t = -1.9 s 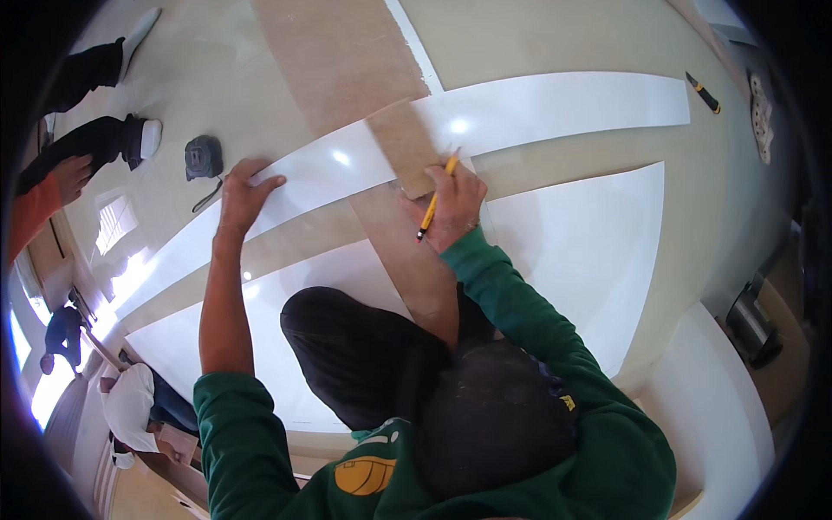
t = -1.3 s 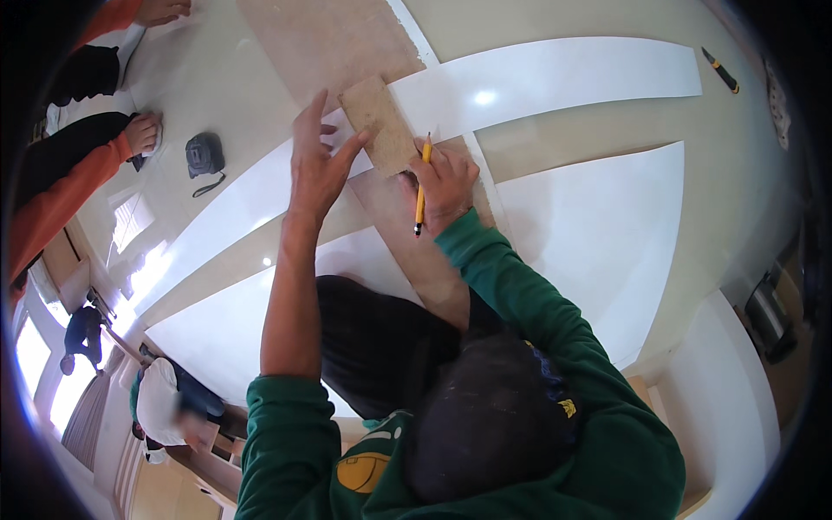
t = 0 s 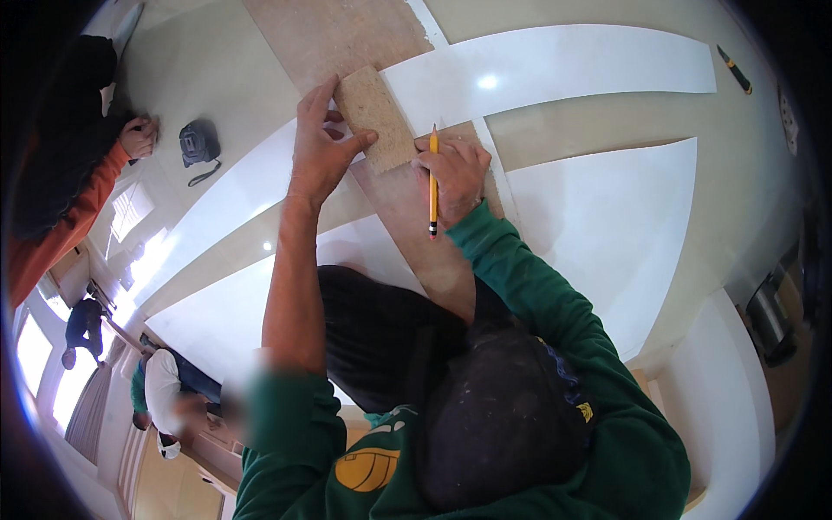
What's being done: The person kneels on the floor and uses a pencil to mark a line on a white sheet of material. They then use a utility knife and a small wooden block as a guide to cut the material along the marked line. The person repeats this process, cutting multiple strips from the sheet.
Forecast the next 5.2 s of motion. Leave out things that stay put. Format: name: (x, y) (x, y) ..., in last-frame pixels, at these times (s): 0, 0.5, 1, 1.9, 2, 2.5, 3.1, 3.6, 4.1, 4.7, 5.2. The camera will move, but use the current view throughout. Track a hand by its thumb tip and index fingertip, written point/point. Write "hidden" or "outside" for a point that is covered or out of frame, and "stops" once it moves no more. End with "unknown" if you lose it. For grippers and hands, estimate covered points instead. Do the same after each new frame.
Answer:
yellow pencil: (433, 181) (434, 183) (434, 182) (436, 184) (436, 183) (436, 183) (435, 183) (436, 183) (435, 183) (436, 184) (463, 195)
right hand: (420, 168)/(422, 160) (421, 169)/(423, 159) (420, 170)/(422, 161) (422, 168)/(424, 161) (424, 167)/(424, 161) (424, 166)/(426, 160) (422, 167)/(424, 160) (425, 167)/(424, 160) (424, 169)/(424, 162) (427, 165)/(425, 160) (451, 175)/(449, 168)

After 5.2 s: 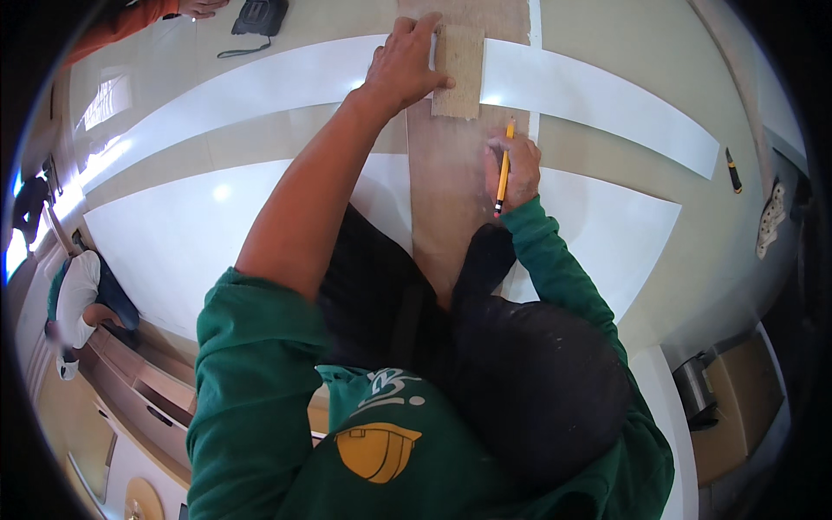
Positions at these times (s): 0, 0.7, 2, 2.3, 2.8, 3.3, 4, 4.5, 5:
yellow pencil: (504, 168) (603, 201) (595, 182) stops
yellow and black utility knife: (733, 172) (733, 172) (704, 216) (692, 216) (698, 225) (537, 216) (556, 265) stops
small wooden block: (459, 73) (454, 75) (438, 81) (439, 81) (453, 80) (455, 77) (434, 63) (429, 84) (411, 77)
left hand: (445, 81)/(434, 18) (442, 76)/(443, 57) (422, 91)/(420, 67) (424, 92)/(422, 68) (438, 87)/(438, 65) (441, 86)/(437, 61) (423, 67)/(407, 46) (416, 81)/(406, 62) (399, 71)/(390, 54)
right hand: (488, 151)/(494, 142) (598, 188)/(603, 174) (708, 207)/(711, 218) (689, 212)/(694, 222) (692, 220)/(696, 232) (526, 175)/(527, 175) (466, 358)/(451, 339) outside (510, 517)/(470, 518)

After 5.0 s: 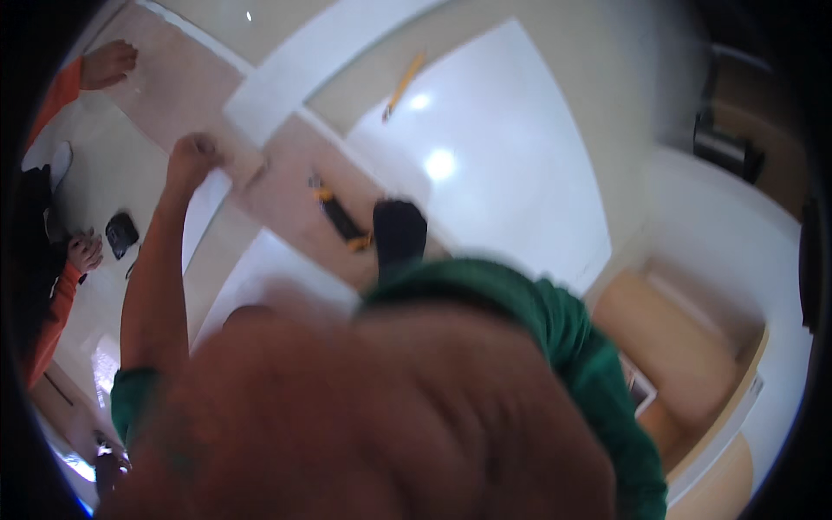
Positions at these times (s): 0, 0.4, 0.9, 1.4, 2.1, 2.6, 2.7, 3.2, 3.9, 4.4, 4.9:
yellow and black utility knife: (339, 214) (346, 179) (356, 175) (378, 134) (291, 136) (282, 137) (281, 138) (276, 141) (275, 138) (277, 140) (284, 140)
small wooden block: (237, 153) (245, 115) (244, 121) (261, 123) (238, 123) stops
left hand: (225, 159)/(210, 157) (244, 130)/(221, 130) (245, 133)/(218, 138) (236, 124)/(205, 123) (243, 130)/(212, 104) (242, 129)/(210, 103) (242, 130)/(210, 104) (239, 129)/(208, 106) stops
right hand: (239, 489)/(216, 484) (319, 159)/(339, 132) (342, 180)/(357, 152) (358, 150)/(372, 141) (264, 155)/(289, 138) (252, 169)/(283, 132) (252, 168)/(283, 132) (253, 167)/(278, 137) (250, 165)/(280, 132) (252, 167)/(281, 132) (257, 163)/(281, 140)

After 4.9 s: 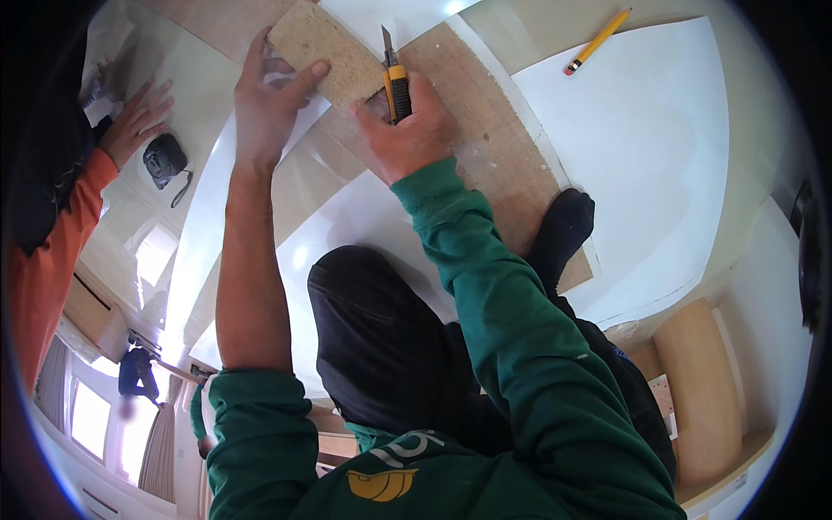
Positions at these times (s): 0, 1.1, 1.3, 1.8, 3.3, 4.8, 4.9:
yellow and black utility knife: (398, 90) (403, 83) (405, 87) (410, 84) (414, 96) (415, 92) (422, 89)
small wooden block: (326, 53) (328, 55) (328, 59) (329, 54) (337, 58) (343, 50) (344, 49)
left hand: (329, 65)/(282, 31) (337, 70)/(279, 33) (337, 70)/(279, 35) (338, 68)/(284, 31) (340, 74)/(281, 36) (289, 8)/(265, 11) (290, 6)/(266, 10)
right hand: (355, 114)/(394, 89) (363, 104)/(399, 98) (363, 107)/(399, 101) (368, 99)/(397, 100) (379, 99)/(398, 88) (379, 97)/(399, 88) (390, 89)/(406, 84)

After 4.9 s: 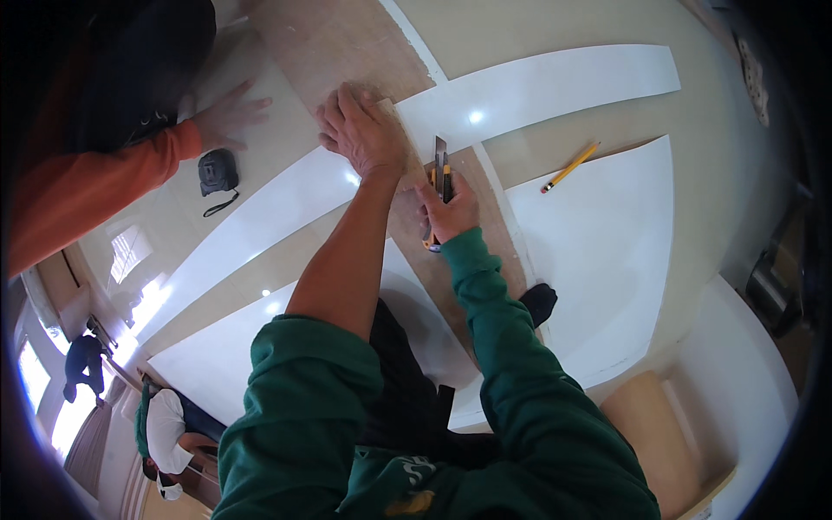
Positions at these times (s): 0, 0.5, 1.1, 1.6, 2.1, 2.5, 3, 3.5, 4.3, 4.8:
yellow and black utility knife: (441, 188) (418, 137) (414, 136) (438, 192) (423, 146) (416, 136) (426, 161) (443, 192) (417, 135) (416, 134)
right hand: (419, 183)/(430, 181) (412, 146)/(426, 143) (415, 147)/(424, 144) (434, 197)/(445, 197) (419, 155)/(433, 154) (414, 148)/(425, 145) (426, 171)/(434, 168) (434, 198)/(449, 198) (411, 145)/(427, 143) (415, 146)/(425, 143)

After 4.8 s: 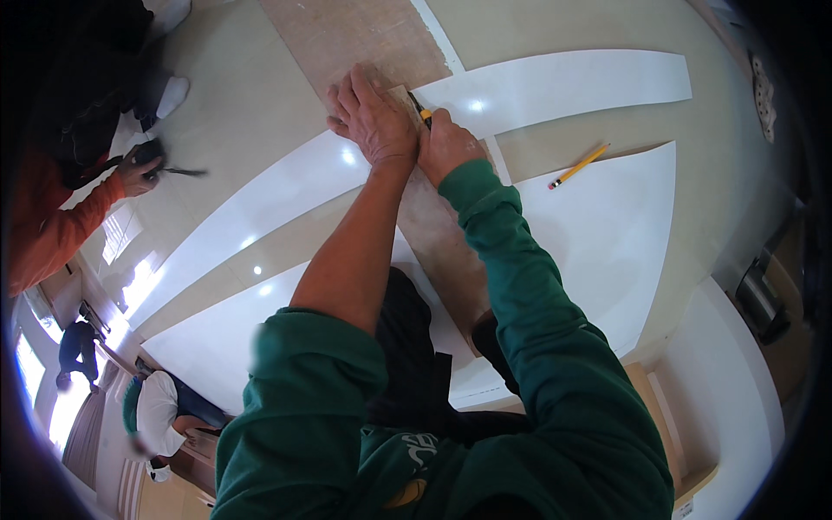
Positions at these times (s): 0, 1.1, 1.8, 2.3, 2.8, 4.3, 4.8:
yellow and black utility knife: (429, 121) (462, 179) (430, 121) (429, 135) (463, 183) (452, 192) (426, 119)
right hand: (428, 133)/(438, 130) (450, 181)/(462, 181) (426, 132)/(440, 132) (435, 151)/(442, 151) (449, 180)/(463, 185) (450, 194)/(463, 196) (423, 127)/(438, 130)

